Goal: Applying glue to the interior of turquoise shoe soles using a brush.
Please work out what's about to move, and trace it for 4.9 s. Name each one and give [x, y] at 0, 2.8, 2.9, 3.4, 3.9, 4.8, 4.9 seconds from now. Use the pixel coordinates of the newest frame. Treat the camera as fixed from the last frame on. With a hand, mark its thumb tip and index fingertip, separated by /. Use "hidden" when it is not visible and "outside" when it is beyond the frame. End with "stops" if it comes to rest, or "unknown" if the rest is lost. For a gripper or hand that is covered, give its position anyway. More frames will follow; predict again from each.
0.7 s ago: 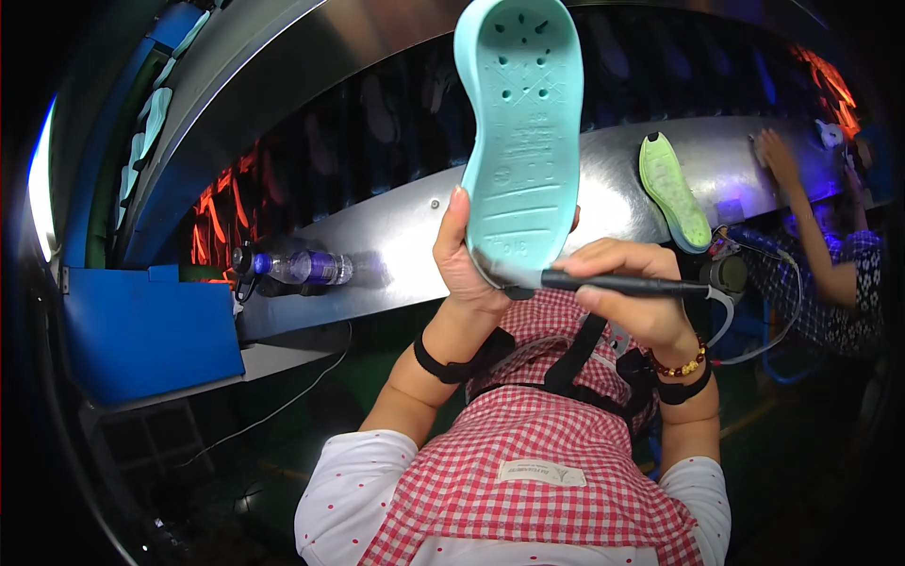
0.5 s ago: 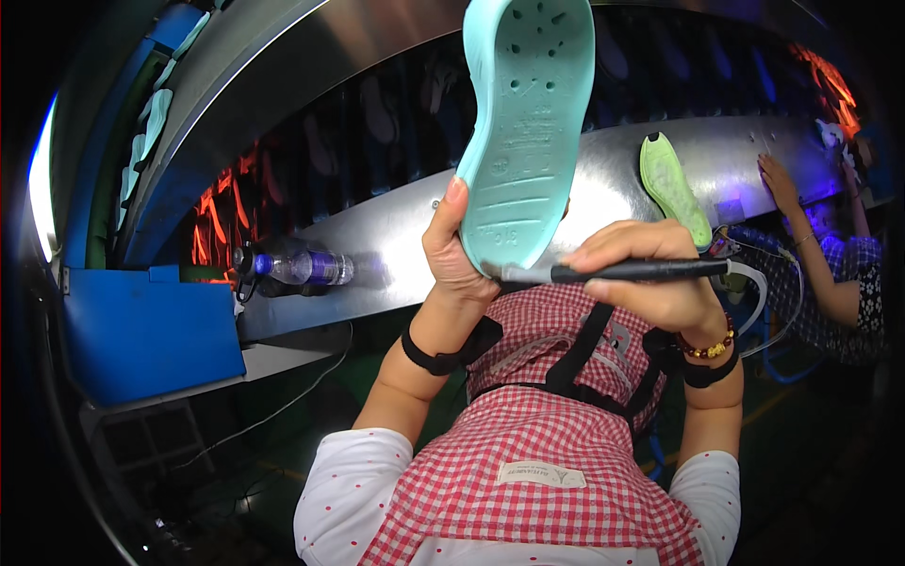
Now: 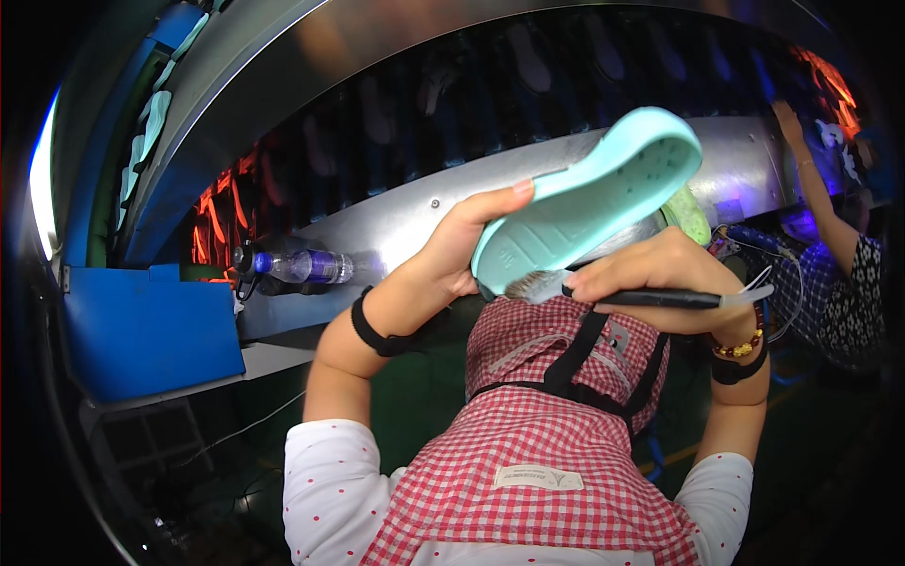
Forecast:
black-handled glue brush: [622, 296] [650, 210] [655, 211] [651, 209] [640, 207] [662, 206] [655, 201]
left hand: [528, 179]/[572, 190] [440, 81]/[451, 60] [454, 73]/[465, 53] [469, 73]/[479, 50] [281, 97]/[271, 82] [295, 31]/[285, 29] [303, 2]/outside
right hand: [607, 309]/[593, 290] [647, 208]/[641, 196] [650, 208]/[645, 196] [648, 208]/[643, 197] [639, 209]/[636, 198] [671, 207]/[666, 195] [664, 201]/[658, 189]

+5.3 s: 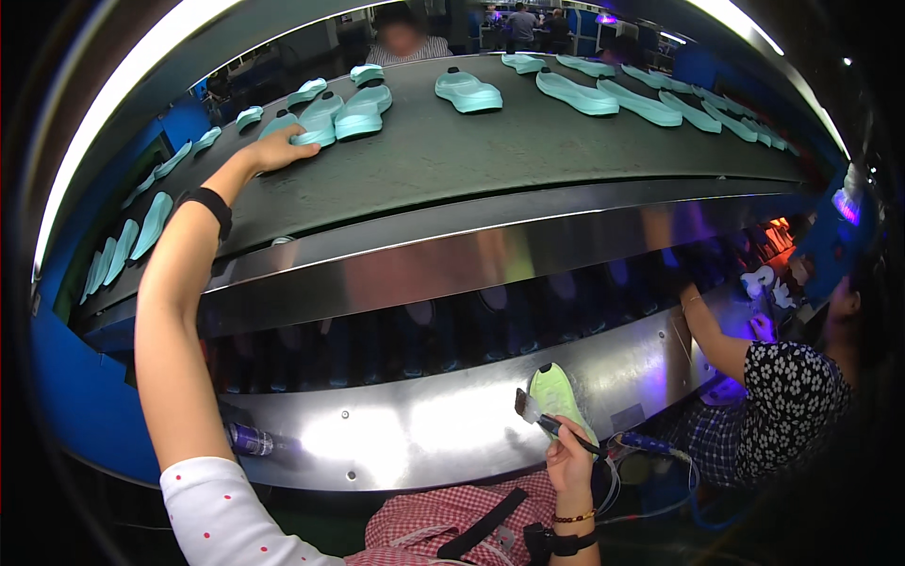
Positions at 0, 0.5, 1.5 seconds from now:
turquoise shoe sole: [280, 130] [424, 119] [344, 329]
turquoise shoe sole: [320, 119] [475, 111] [548, 138]
turquoise shoe sole: [363, 110] [533, 106] [612, 135]
left hand: [320, 149]/[308, 132] [474, 132]/[467, 121] [292, 388]/[339, 355]
right hand: [564, 429]/[560, 418] [572, 429]/[567, 416] [573, 445]/[569, 431]

